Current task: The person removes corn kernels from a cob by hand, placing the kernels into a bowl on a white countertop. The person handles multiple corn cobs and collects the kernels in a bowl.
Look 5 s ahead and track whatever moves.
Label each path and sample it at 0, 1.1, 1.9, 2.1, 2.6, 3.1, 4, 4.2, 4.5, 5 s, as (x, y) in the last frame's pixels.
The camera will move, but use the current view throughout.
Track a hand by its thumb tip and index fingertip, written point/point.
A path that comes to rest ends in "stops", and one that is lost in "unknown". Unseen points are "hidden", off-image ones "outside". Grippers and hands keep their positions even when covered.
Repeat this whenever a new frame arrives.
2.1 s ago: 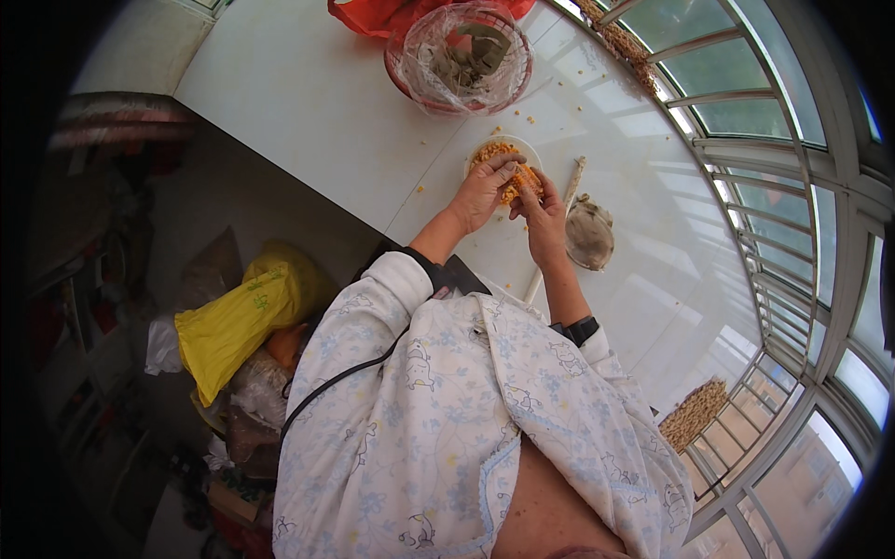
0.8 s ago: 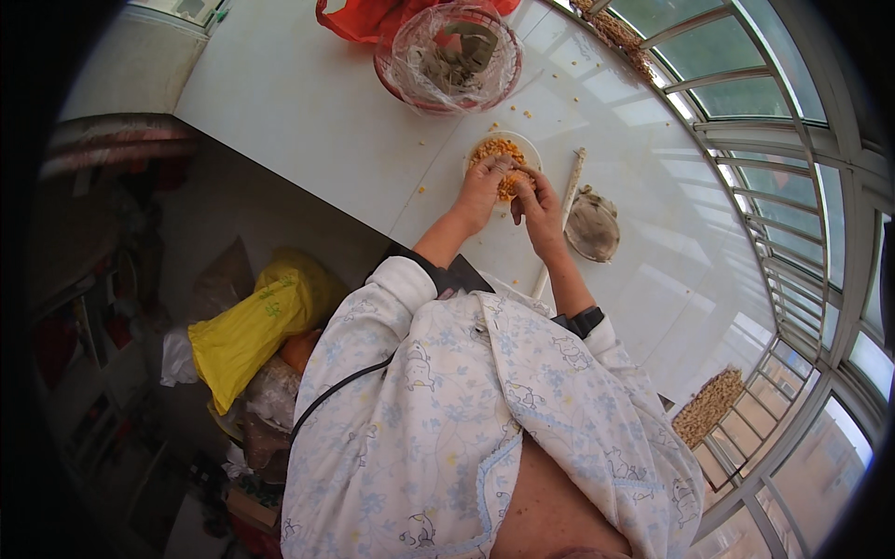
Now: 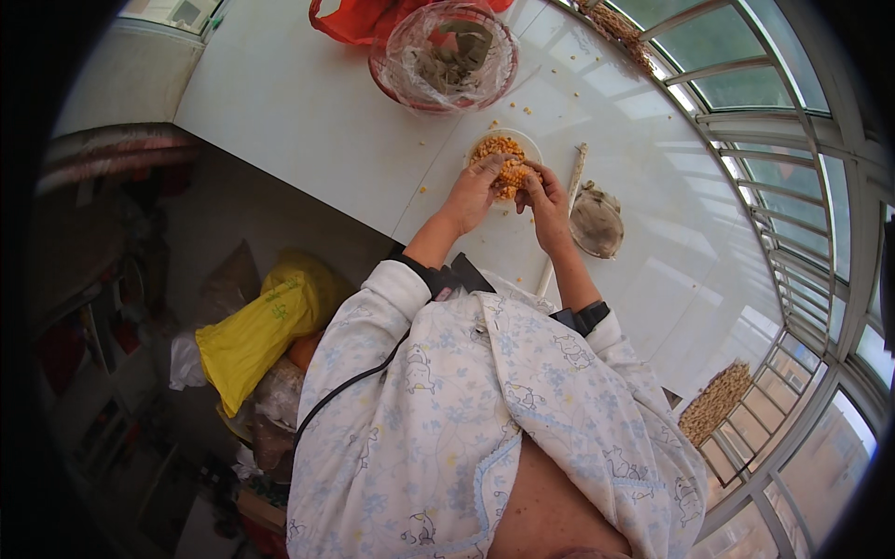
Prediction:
right hand: (528, 177)/(522, 164) (530, 176)/(515, 171) (523, 178)/(511, 173) (523, 179)/(510, 176) (513, 185)/(510, 171) (514, 182)/(514, 167) (512, 186)/(518, 164) (520, 181)/(529, 159) (511, 180)/(529, 149) (505, 195)/(521, 154)

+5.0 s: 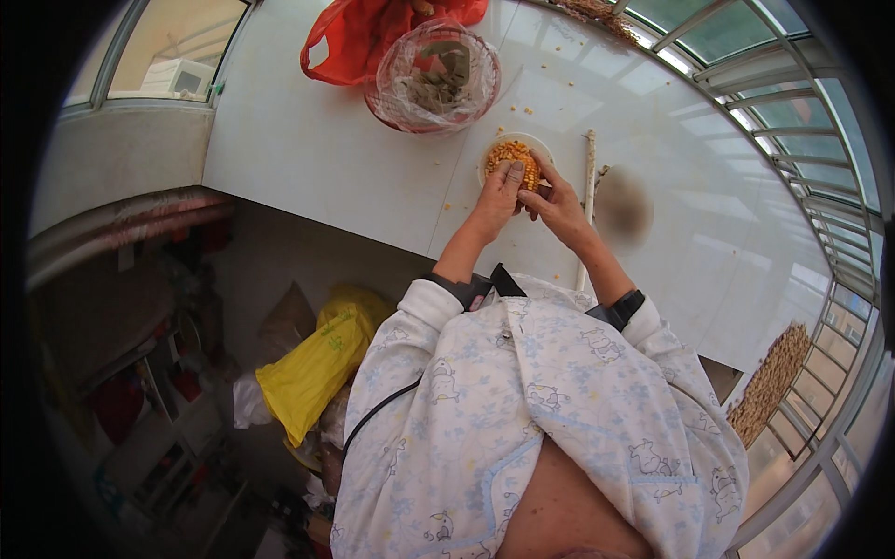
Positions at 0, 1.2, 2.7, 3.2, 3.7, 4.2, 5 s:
short yellow corn cob: (529, 173) (536, 192) (557, 197) (562, 188) (558, 188) (555, 191) (554, 195)
left hand: (521, 163)/(532, 172) (523, 169)/(531, 182) (537, 163)/(549, 186) (558, 177)/(553, 200) (544, 173)/(552, 195) (546, 171)/(556, 188) (543, 163)/(565, 183)
right hand: (521, 196)/(529, 154) (523, 223)/(535, 161) (550, 231)/(560, 165) (552, 221)/(565, 160) (546, 221)/(561, 159) (542, 224)/(560, 155) (544, 228)/(557, 157)

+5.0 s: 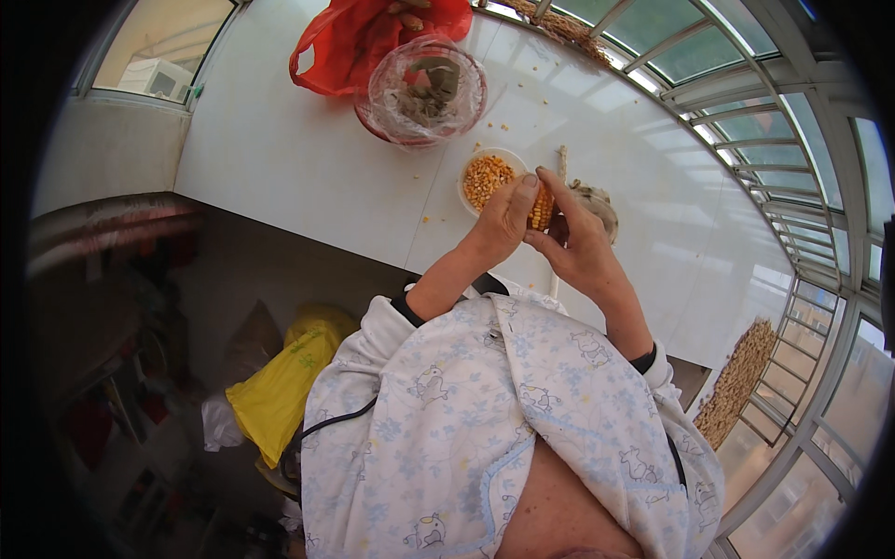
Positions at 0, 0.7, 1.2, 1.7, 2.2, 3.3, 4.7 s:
short yellow corn cob: (540, 205) (545, 193) (545, 195) (551, 189) (549, 182) (540, 178) (537, 176)
left hand: (531, 176)/(548, 195) (531, 168)/(546, 190) (526, 164)/(542, 178) (514, 160)/(539, 185) (536, 165)/(556, 187) (531, 172)/(543, 180) (518, 164)/(535, 179)
right hand: (530, 236)/(543, 171) (534, 223)/(551, 164) (559, 210)/(548, 170) (553, 204)/(553, 171) (551, 203)/(562, 163) (541, 198)/(555, 165) (540, 198)/(549, 163)

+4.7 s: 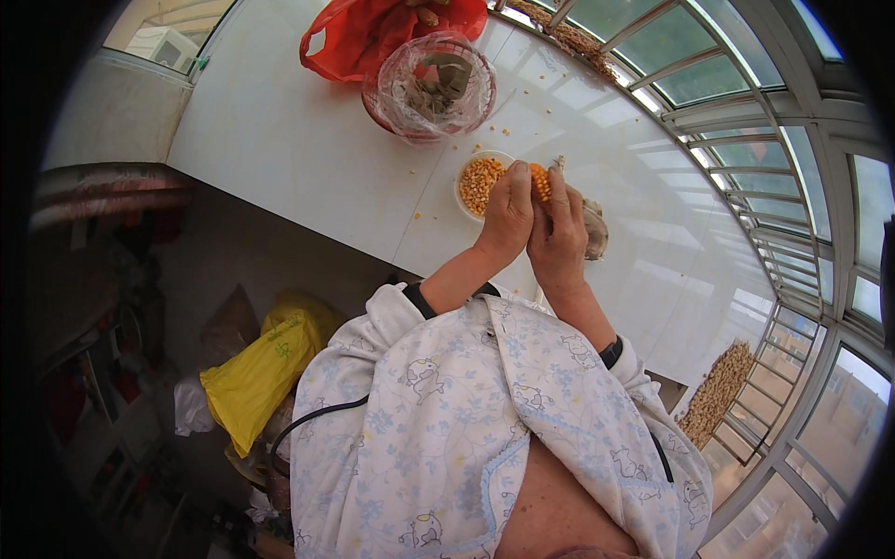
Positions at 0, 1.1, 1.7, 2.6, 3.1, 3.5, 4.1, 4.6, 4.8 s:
short yellow corn cob: (538, 182) (575, 182) (555, 148) (464, 75) (406, 130) (449, 175) (496, 190) (505, 190) (504, 193)
handful of corn kernels: hidden (504, 185) (337, 166) (230, 413) hidden hidden hidden hidden hidden
left hand: (522, 167)/(536, 185) (459, 145)/(524, 140) (306, 167)/(326, 151) (225, 425)/(224, 416) (218, 337)/(220, 324) (418, 169)/(445, 157) (491, 172)/(502, 178) (509, 176)/(518, 188) (505, 179)/(513, 192)
right hand: (540, 203)/(553, 169) (577, 191)/(572, 173) (549, 160)/(549, 133) (466, 80)/(460, 74) (403, 149)/(411, 120) (447, 188)/(457, 148) (512, 193)/(517, 168) (511, 194)/(509, 173) (509, 194)/(506, 178)

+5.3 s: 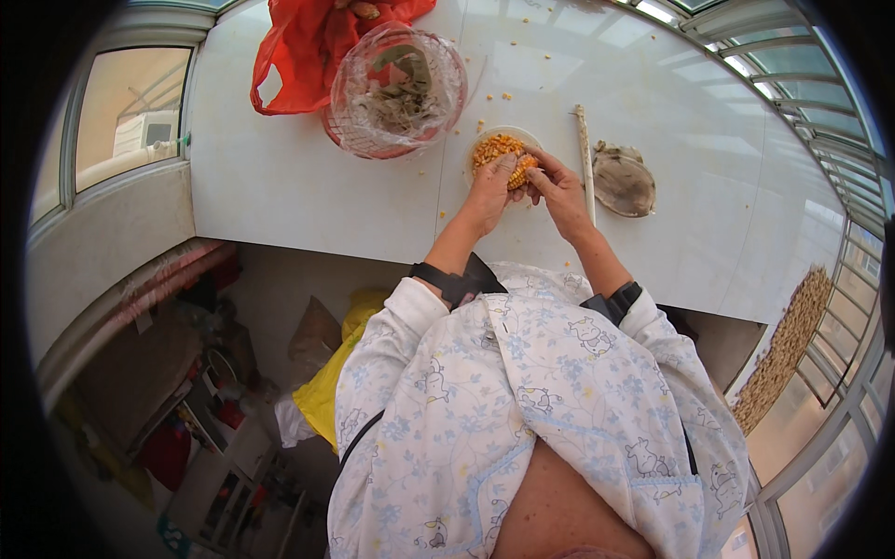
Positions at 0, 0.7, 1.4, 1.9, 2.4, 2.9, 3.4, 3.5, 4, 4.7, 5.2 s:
left hand: (514, 153)/(533, 160) (516, 154)/(527, 159) (511, 153)/(523, 158) (514, 158)/(527, 166) (513, 157)/(530, 164) (512, 162)/(526, 163) (508, 161)/(522, 162) (505, 159)/(517, 161) stops

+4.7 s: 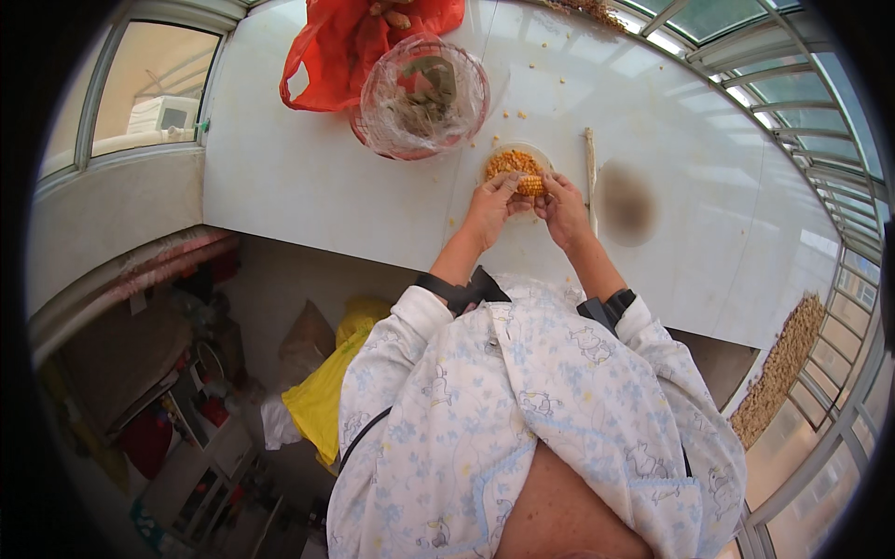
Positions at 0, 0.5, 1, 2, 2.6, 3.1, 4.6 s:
right hand: (546, 173)/(540, 174) (537, 181)/(531, 174) (532, 187)/(529, 177) (522, 197)/(528, 173) (520, 200)/(527, 177) stops

